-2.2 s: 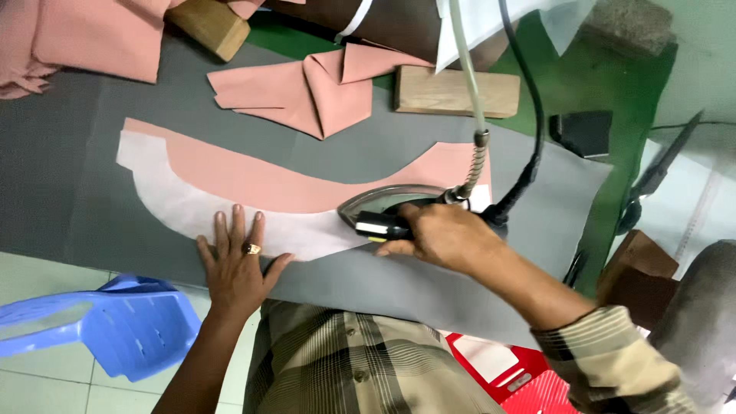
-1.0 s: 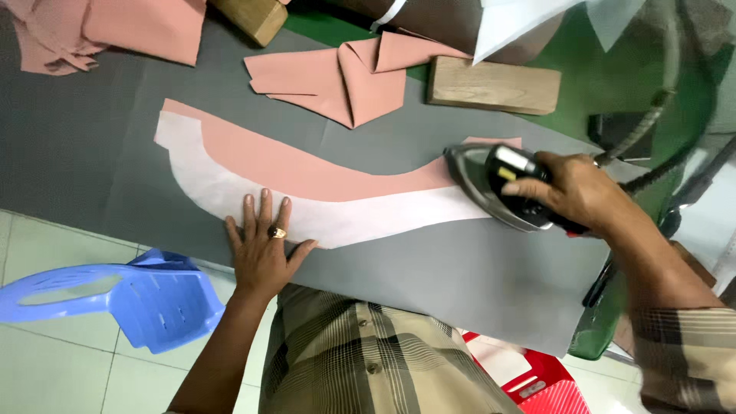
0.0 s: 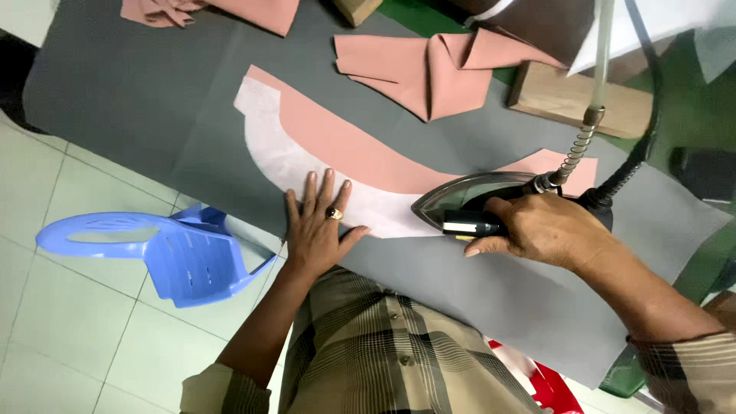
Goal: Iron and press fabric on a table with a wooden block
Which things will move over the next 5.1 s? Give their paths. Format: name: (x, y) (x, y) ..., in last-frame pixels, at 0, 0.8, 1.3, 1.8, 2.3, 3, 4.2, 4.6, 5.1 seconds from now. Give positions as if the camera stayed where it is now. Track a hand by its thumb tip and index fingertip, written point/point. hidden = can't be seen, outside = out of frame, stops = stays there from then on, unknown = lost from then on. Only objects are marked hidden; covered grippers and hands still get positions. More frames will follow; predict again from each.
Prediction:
black steam iron with hose: (506, 210) (441, 214) (399, 213) (364, 207) (351, 210) (297, 192) (252, 137) (246, 121) (242, 112)
left hand: (367, 230)/(347, 182) (330, 207)/(303, 164) (309, 198)/(279, 153) (285, 186)/(258, 145) (272, 180)/(252, 141) (258, 169)/(247, 132) (227, 124)/(223, 90) stops
right hand: (471, 252)/(495, 217) (403, 255)/(428, 228) (364, 250)/(395, 226) (327, 232)/(361, 212) (331, 224)/(355, 211) (273, 192)/(308, 190) (225, 91)/(272, 111) (217, 71)/(263, 99) (214, 61)/(261, 90)

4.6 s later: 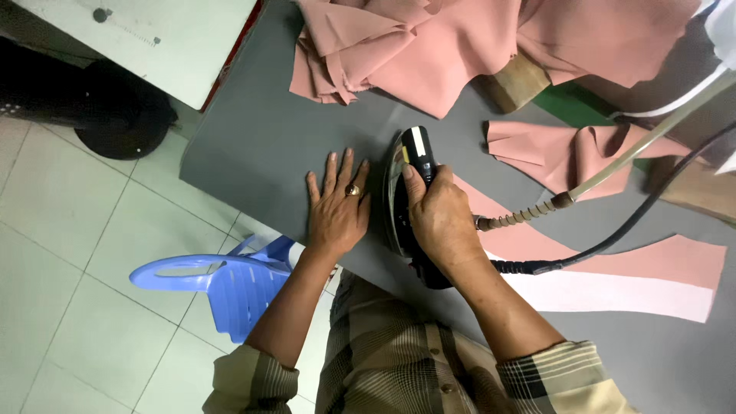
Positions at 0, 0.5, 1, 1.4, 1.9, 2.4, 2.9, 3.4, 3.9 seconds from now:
black steam iron with hose: (417, 207) (413, 197) (412, 195) (412, 195) (414, 195) (415, 195) (414, 195) (409, 189) (425, 236)
right hand: (408, 166)/(427, 184) (403, 156)/(424, 175) (402, 151)/(423, 173) (402, 153)/(422, 173) (401, 153)/(420, 174) (402, 151)/(420, 174) (401, 152)/(420, 174) (397, 147)/(415, 168) (400, 198)/(420, 202)

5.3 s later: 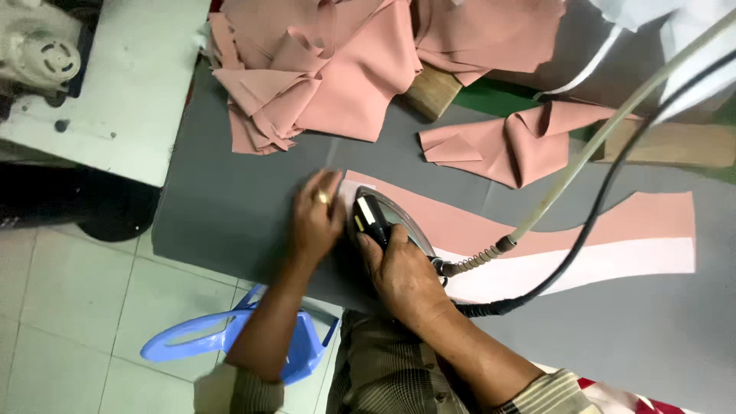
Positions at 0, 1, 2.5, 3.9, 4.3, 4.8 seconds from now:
black steam iron with hose: (399, 244) (392, 235) (480, 298) (488, 286) (537, 294) (569, 298)
yellowish wooden pressing block: (431, 92) (213, 105) (340, 189) (334, 215) (390, 246) (438, 269)
left hand: (345, 196)/(340, 165) (283, 151)/(243, 101) (334, 204)/(372, 188) (346, 247)/(365, 206) (398, 281)/(425, 234) (455, 301)/(473, 253)
right hand: (363, 237)/(389, 248) (360, 208)/(385, 219) (450, 320)/(479, 308) (448, 312)/(473, 296) (506, 306)/(535, 305) (565, 288)/(586, 300)

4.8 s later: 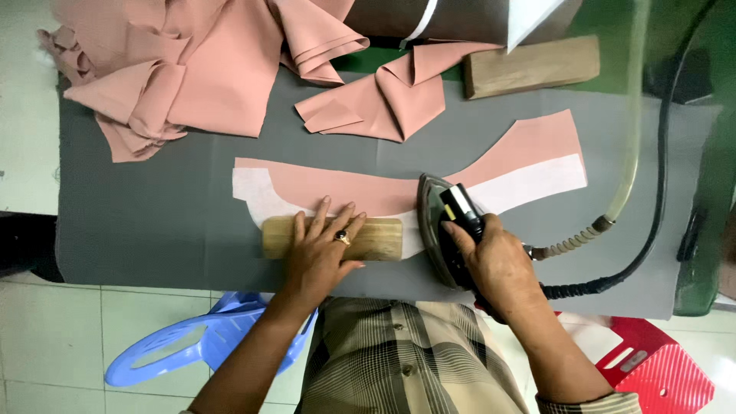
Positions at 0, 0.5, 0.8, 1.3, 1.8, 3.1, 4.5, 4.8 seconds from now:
black steam iron with hose: (458, 238) (478, 244) (448, 244) (402, 227) (380, 222) (279, 229) (259, 209) (249, 197)
yellowish wooden pressing block: (332, 238) (361, 256) (266, 218) (234, 208) (214, 193) (195, 178) (167, 182) (168, 182)
left hand: (362, 265)/(367, 215) (367, 290)/(396, 248) (298, 244)/(301, 198) (274, 228)/(265, 177) (256, 207)/(235, 157) (235, 182)/(198, 139) (207, 174)/(150, 145) (205, 174)/(151, 145)
right hand: (448, 229)/(477, 236) (471, 230)/(499, 238) (419, 273)/(445, 257) (367, 265)/(386, 236) (343, 259)/(363, 225) (235, 240)/(275, 234) (222, 178)/(266, 182) (206, 167)/(257, 172)

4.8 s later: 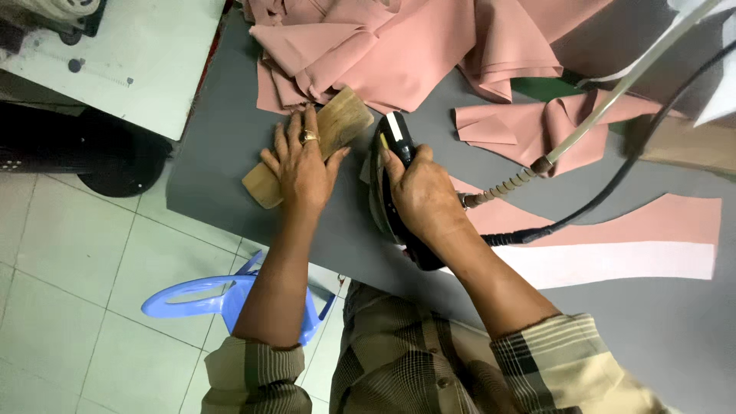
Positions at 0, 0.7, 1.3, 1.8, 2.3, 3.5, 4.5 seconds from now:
black steam iron with hose: (405, 192) (458, 248) (560, 279) (612, 279) (553, 264) (699, 264) (596, 277)
yellowish wooden pressing block: (308, 147) (321, 162) (428, 242) (462, 258) (396, 231) (512, 271) (411, 243)
left hand: (343, 150)/(308, 108) (349, 182)/(340, 130) (448, 277)/(469, 234) (474, 291)/(502, 252) (413, 263)/(429, 219) (530, 305)/(555, 259) (429, 272)/(445, 225)
right hand: (385, 152)/(412, 168) (428, 247)/(454, 253) (563, 261)/(571, 278) (622, 255)/(631, 269) (542, 272)/(534, 269) (669, 293)/(682, 284) (573, 287)/(571, 283)

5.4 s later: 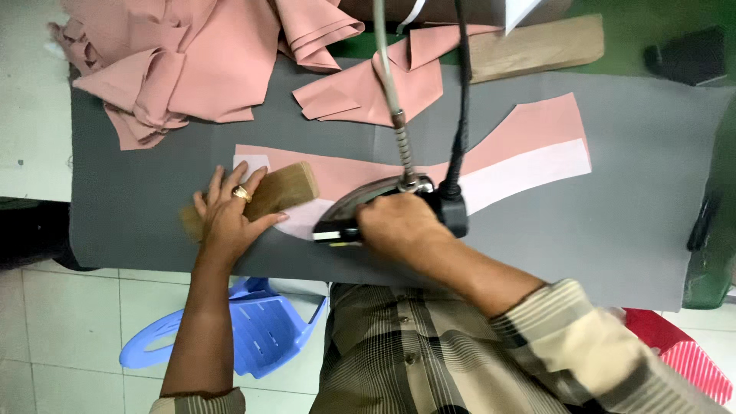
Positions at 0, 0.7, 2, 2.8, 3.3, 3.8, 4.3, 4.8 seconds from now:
black steam iron with hose: (389, 213) (351, 227) (543, 180) (603, 159) (590, 155) (553, 164) (447, 216) (476, 201)
yellowish wooden pressing block: (250, 200) (248, 198) (388, 217) (476, 187) (408, 217) (369, 226) (294, 240) (329, 234)
left hand: (283, 219)/(267, 168) (281, 211)/(263, 162) (420, 242)/(418, 194) (505, 207)/(505, 157) (437, 238)/(431, 189) (401, 246)/(390, 198) (327, 255)/(309, 205) (355, 252)/(338, 198)
right hand: (371, 228)/(376, 227) (334, 236)/(337, 235) (547, 177)/(563, 168) (602, 153)/(609, 140) (574, 182)/(571, 165) (539, 190)/(538, 174) (434, 238)/(442, 233) (462, 213)/(467, 221)

